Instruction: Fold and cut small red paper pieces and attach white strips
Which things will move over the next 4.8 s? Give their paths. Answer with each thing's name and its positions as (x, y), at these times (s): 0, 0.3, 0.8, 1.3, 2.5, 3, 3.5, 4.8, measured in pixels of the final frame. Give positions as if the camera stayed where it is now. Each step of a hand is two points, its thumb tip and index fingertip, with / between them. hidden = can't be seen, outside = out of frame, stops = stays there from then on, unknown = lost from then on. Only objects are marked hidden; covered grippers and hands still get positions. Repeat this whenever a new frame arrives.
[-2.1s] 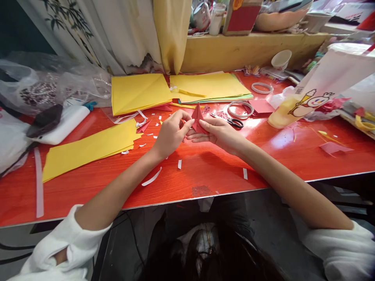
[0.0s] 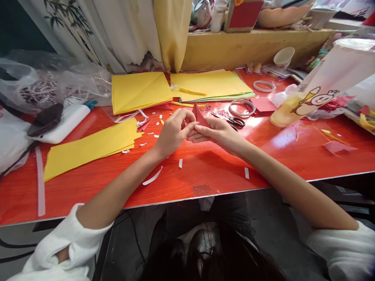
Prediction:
left hand: (195, 123)/(194, 124) (196, 124)/(193, 122) (200, 123)/(195, 126) (201, 122)/(193, 127) (199, 122)/(193, 129) (198, 123)/(192, 130) (200, 125)/(191, 133) (198, 118)/(190, 129)

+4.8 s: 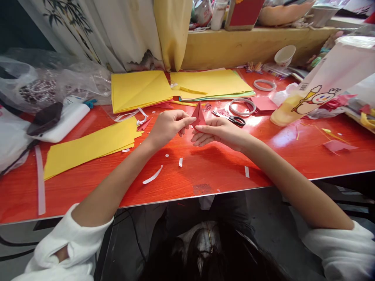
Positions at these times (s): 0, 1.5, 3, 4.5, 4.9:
folded red paper piece: (199, 116) (203, 127) (197, 131) (199, 129) (201, 131)
left hand: (198, 117)/(190, 128) (195, 124)/(195, 120) (195, 121)/(200, 119) (197, 124)/(197, 118) (198, 123)/(197, 119)
right hand: (196, 128)/(194, 134) (198, 122)/(203, 132) (200, 124)/(200, 126) (202, 119)/(200, 126) (201, 121)/(199, 127)

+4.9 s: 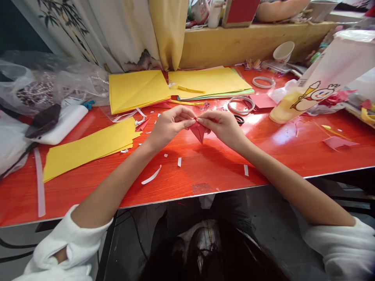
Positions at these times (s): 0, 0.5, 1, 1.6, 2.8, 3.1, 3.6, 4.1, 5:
folded red paper piece: (199, 130) (203, 130) (198, 123) (196, 124) (197, 116) (195, 113) (192, 117) (191, 123) (191, 125)
left hand: (196, 122)/(195, 118) (199, 129)/(199, 129) (198, 124)/(194, 126) (199, 127)/(193, 129) (201, 127)/(197, 130) (200, 123)/(194, 128) (200, 122)/(195, 129) (193, 115)/(191, 124) (197, 114)/(197, 120)
right hand: (199, 120)/(197, 126) (200, 119)/(198, 124) (196, 118)/(198, 126) (197, 119)/(197, 128) (205, 110)/(204, 105) (197, 121)/(201, 129) (197, 120)/(203, 129) (196, 126)/(199, 133) (197, 122)/(201, 132)

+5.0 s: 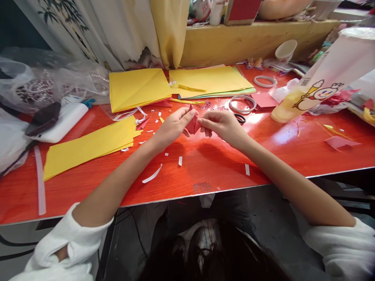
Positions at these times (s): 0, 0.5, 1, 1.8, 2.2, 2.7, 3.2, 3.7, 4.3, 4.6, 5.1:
folded red paper piece: (193, 123) (193, 123) (193, 122) (195, 119) (200, 117) (198, 116) (197, 120) (197, 120) (198, 121) stops
left hand: (198, 113)/(198, 119) (203, 131)/(201, 126) (203, 128)/(199, 125) (200, 123)/(198, 129) (198, 123)/(198, 116) (198, 120)/(198, 120) (193, 118)/(200, 112) (196, 120)/(199, 115) (195, 121)/(200, 114) (193, 121)/(199, 118) (199, 121)/(198, 119)
right hand: (198, 121)/(203, 130) (196, 124)/(200, 132) (196, 122)/(200, 130) (195, 125)/(203, 132) (200, 117)/(207, 122) (207, 108)/(205, 114) (204, 119)/(200, 115) (203, 120)/(202, 116) (206, 120)/(202, 118) (207, 120)/(202, 117) (203, 119)/(200, 118)

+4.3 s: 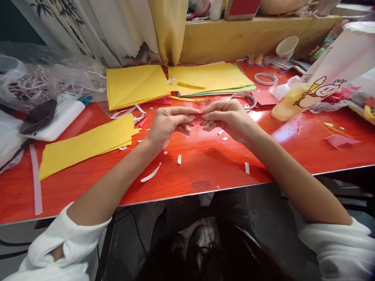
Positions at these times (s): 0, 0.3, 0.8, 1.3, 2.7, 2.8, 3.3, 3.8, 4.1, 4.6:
folded red paper piece: (197, 119) (197, 119) (198, 121) (194, 128) (205, 118) (206, 117) (207, 108) (208, 108) (207, 109) (203, 113)
left hand: (194, 118)/(199, 112) (192, 119)/(198, 115) (198, 118)/(197, 117) (199, 121)/(198, 125) (199, 119)/(208, 114) (201, 119)/(208, 111) (207, 108)/(208, 103) (209, 109)/(211, 97) (206, 111)/(210, 101) (201, 110)/(206, 106)
right hand: (205, 117)/(202, 115) (206, 118)/(201, 115) (202, 117)/(199, 116) (198, 121)/(197, 125) (208, 108)/(205, 117) (210, 106)/(206, 116) (222, 94)/(218, 100) (221, 99)/(217, 98) (221, 102)/(218, 103) (216, 104)/(211, 106)

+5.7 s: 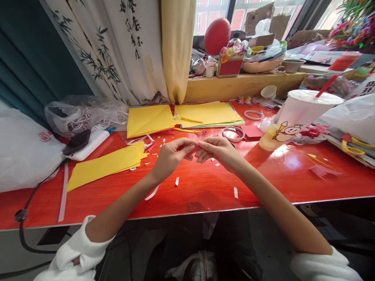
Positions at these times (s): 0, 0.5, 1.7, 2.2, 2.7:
folded red paper piece: (195, 148) (192, 149) (190, 155) stops
left hand: (195, 146)/(198, 144) (192, 144)/(197, 145) (196, 151)/(192, 155) (196, 153)/(194, 157) (196, 150)/(194, 158)
right hand: (199, 143)/(195, 151) (196, 145)/(196, 152) (194, 149)/(196, 156) (195, 151)/(196, 157) (195, 146)/(198, 156)

